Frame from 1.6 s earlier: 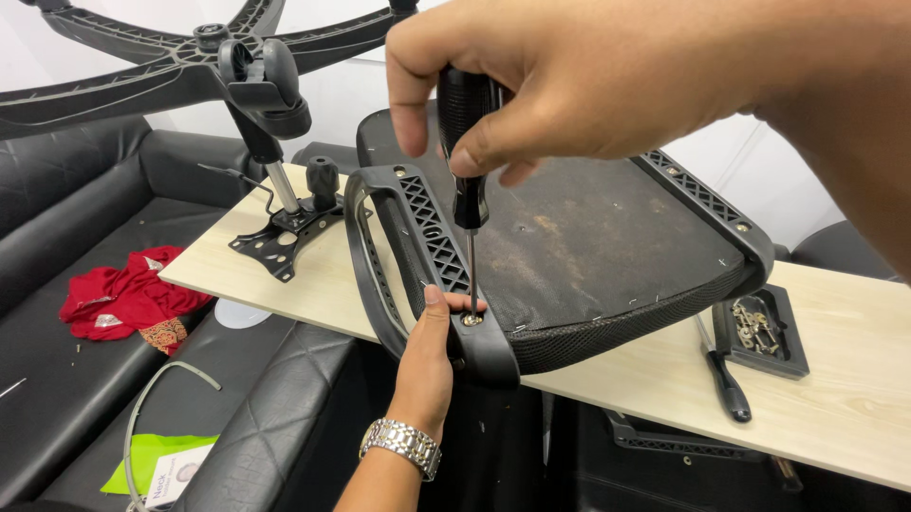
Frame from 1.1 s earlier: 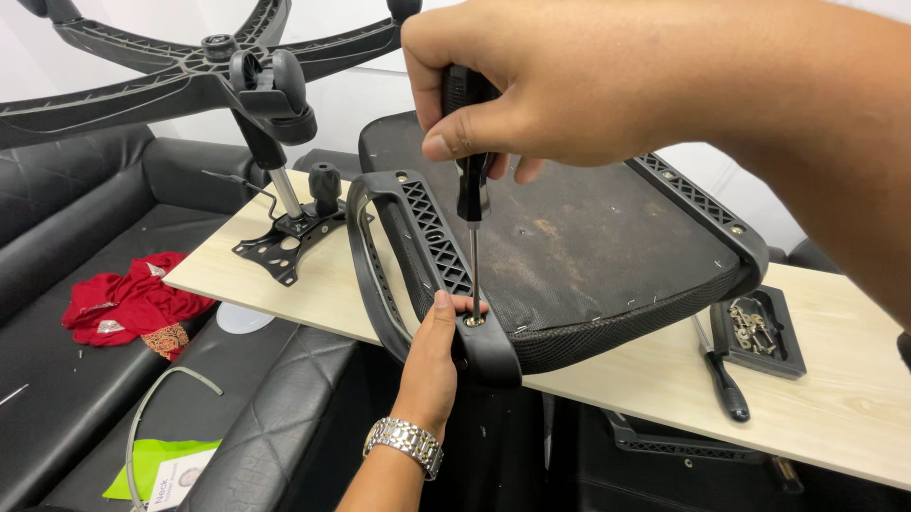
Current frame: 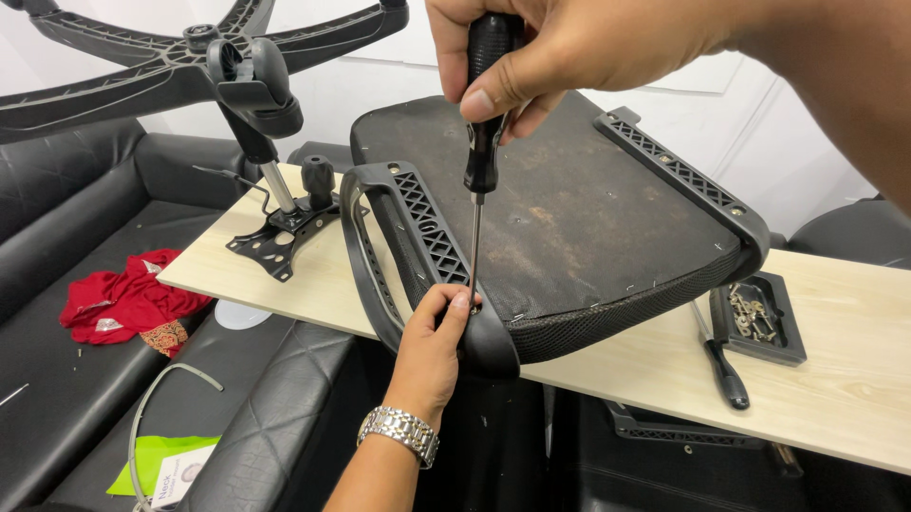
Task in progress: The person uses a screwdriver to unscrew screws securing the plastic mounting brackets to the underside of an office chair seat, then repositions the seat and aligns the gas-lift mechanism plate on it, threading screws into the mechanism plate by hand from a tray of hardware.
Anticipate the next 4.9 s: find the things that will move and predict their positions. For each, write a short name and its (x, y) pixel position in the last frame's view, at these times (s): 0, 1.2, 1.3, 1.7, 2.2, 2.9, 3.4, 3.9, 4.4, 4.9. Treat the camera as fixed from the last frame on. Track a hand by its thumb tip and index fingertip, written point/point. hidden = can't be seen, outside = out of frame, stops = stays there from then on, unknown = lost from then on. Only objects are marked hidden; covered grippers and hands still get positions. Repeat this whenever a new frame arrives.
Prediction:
black-handled screwdriver: (483, 154) (466, 168) (470, 161) (481, 151) (471, 175) (463, 190) (474, 168) (472, 180) (501, 188) (475, 187)
black chair seat with armrests: (548, 228) (554, 225) (551, 225) (550, 223) (548, 232) (543, 246) (550, 224) stops
left hand: (467, 294)/(480, 303) (468, 293)/(483, 303) (467, 289)/(482, 299) (465, 287)/(481, 298) (457, 287)/(475, 299) (447, 289)/(459, 260) (452, 290)/(471, 299) (457, 290)/(470, 303) (463, 292)/(471, 303) (453, 289)/(465, 301)
right hand: (457, 108)/(465, 95) (415, 126)/(453, 103) (429, 114)/(456, 104) (459, 98)/(474, 95) (420, 125)/(459, 87) (428, 125)/(479, 84) (458, 142)/(487, 99) (471, 161)/(465, 120) (513, 151)/(507, 132) (451, 198)/(456, 141)

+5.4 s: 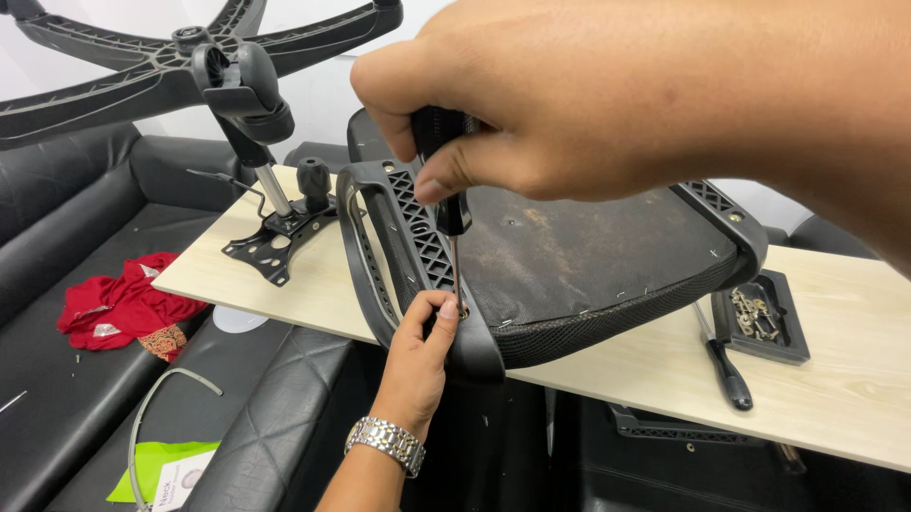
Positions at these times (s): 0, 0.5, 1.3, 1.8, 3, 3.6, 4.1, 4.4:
black-handled screwdriver: (453, 210) (471, 205) (462, 197) (439, 220) (449, 208) (572, 170) (512, 266) (512, 247)
black chair seat with armrests: (547, 242) (550, 239) (546, 234) (542, 262) (544, 246) (540, 220) stops
left hand: (456, 301)/(466, 314) (456, 300)/(465, 311) (466, 309)/(461, 308) (476, 315)/(465, 311) (480, 318)/(468, 308) (417, 290)/(396, 276) (405, 271)/(389, 266) (407, 244)/(388, 262)
right hand: (429, 203)/(436, 157) (460, 193)/(485, 149) (436, 183)/(447, 141) (403, 152)/(466, 115) (429, 125)/(470, 97) (615, 136)/(620, 142) (530, 305)/(534, 260) (517, 278)/(538, 264)

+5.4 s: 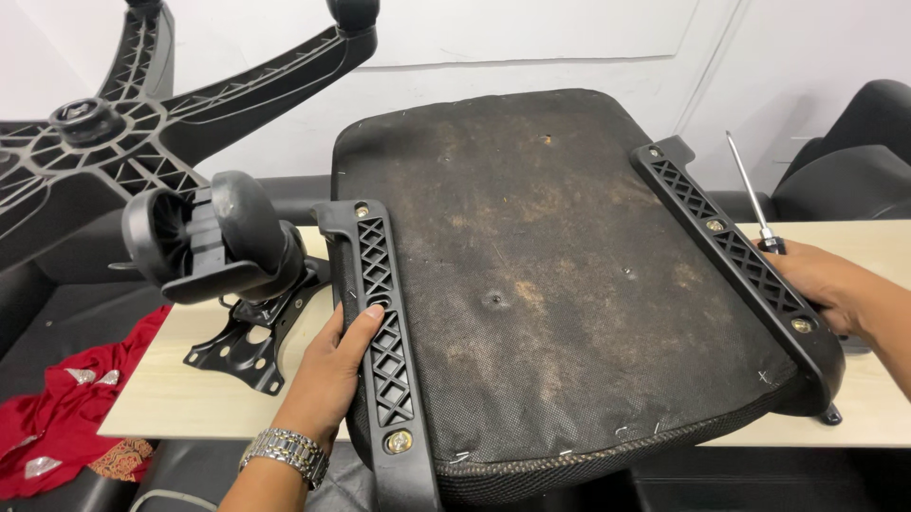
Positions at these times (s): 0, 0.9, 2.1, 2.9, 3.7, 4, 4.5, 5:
black-handled screwdriver: (767, 238) (743, 214) (759, 339) (796, 384) stops
black chair seat with armrests: (548, 284) (533, 274) (564, 273) (563, 278) (545, 297) (551, 329) (528, 349) (552, 320)
left hand: (375, 305)/(378, 301) (502, 336)/(482, 264) (663, 329)/(630, 271) (608, 323)/(577, 282) (363, 319)/(356, 361) (416, 388)/(407, 415) (326, 313)/(288, 313) (316, 297)/(313, 339)
right hand: (751, 254)/(737, 271) (712, 233)/(719, 239) (739, 378)/(740, 382) (717, 299)/(716, 297) (736, 362)/(660, 387) (777, 307)/(714, 321) (735, 345)/(717, 327) (720, 259)/(706, 246)

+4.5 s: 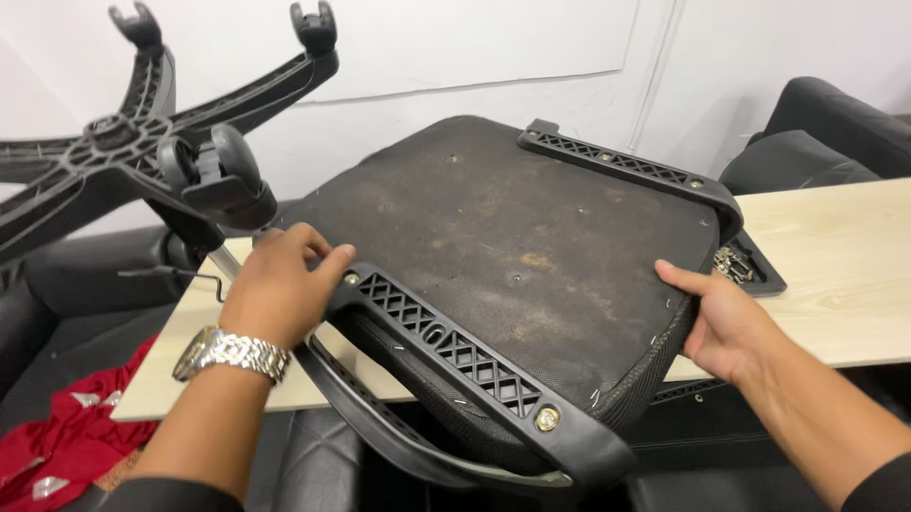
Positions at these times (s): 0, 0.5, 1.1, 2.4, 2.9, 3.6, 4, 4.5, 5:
black chair seat with armrests: (505, 277) (530, 282) (508, 281) (510, 256) (499, 280) (481, 243) (512, 279) (530, 270) (507, 271)
left hand: (351, 253)/(320, 262) (335, 268)/(332, 310) (382, 299)/(337, 288) (406, 156)/(370, 150) (407, 182)/(373, 180) (371, 170)/(326, 189) (394, 185)/(342, 214) (411, 196)/(372, 193) (346, 216)/(346, 242)
right hand: (662, 263)/(654, 258) (655, 209)/(649, 205) (614, 188)/(622, 206) (581, 103)/(581, 86) (788, 335)/(808, 305) (707, 219)/(738, 183) (637, 152)/(633, 142) (619, 147)/(613, 145) (648, 222)/(651, 186)

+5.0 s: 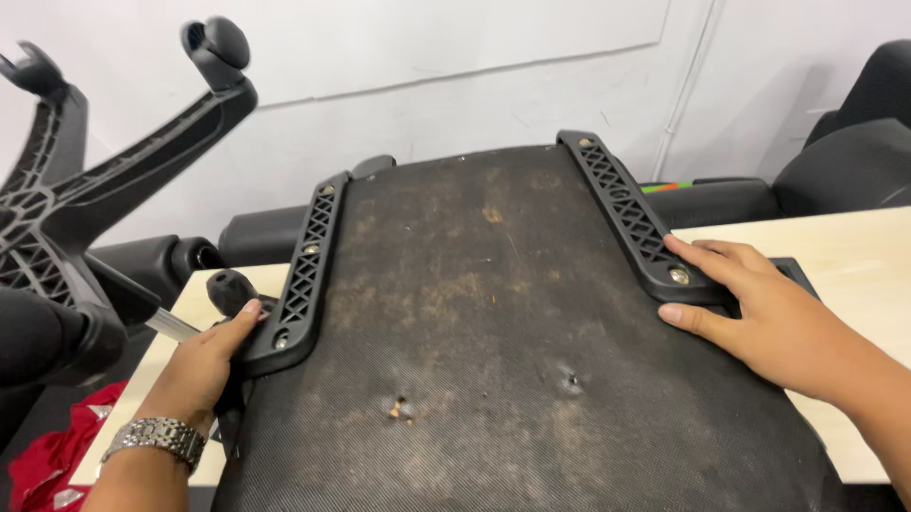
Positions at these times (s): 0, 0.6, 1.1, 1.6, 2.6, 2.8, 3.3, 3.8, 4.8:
black chair seat with armrests: (491, 327) (489, 338) (489, 334) (484, 321) (553, 325) stops
wheeled chair base with gas lift and mechanism plate: (100, 284) (100, 284) (100, 284) (100, 284) (63, 302) (31, 311) outside (283, 11) (507, 78)
left hand: (258, 303)/(274, 322) (274, 300)/(265, 318) (281, 298)/(267, 312) (211, 339)/(229, 352) (115, 295)/(105, 278) (88, 305)/(54, 279) outside outside (535, 84)/(452, 16)
right hand: (665, 307)/(674, 244) (686, 303)/(687, 256) (679, 327)/(683, 269) (429, 431)/(415, 372) outside outside (63, 422)/(90, 253) (381, 400)/(404, 219) (572, 325)/(554, 291)

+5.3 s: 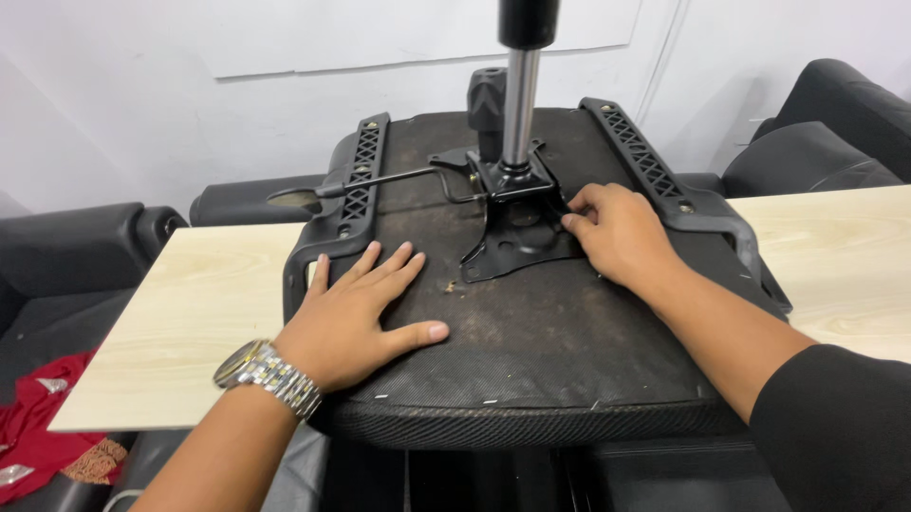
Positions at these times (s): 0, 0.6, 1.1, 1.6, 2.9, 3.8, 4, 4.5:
black chair seat with armrests: (520, 277) (511, 277) (497, 278) stops
wheeled chair base with gas lift and mechanism plate: (522, 64) (511, 108) (522, 117) (518, 82) (528, 75) (532, 65) stops
left hand: (446, 336)/(419, 259) (461, 324)/(439, 251) (457, 303)/(442, 250) (501, 299)/(459, 196) (504, 293)/(462, 202) (504, 292)/(465, 214) stops
right hand: (567, 221)/(576, 210) (564, 234)/(566, 228) (577, 234)/(571, 230) (604, 278)/(605, 253) (582, 278)/(580, 246) (541, 226)/(561, 199) stops

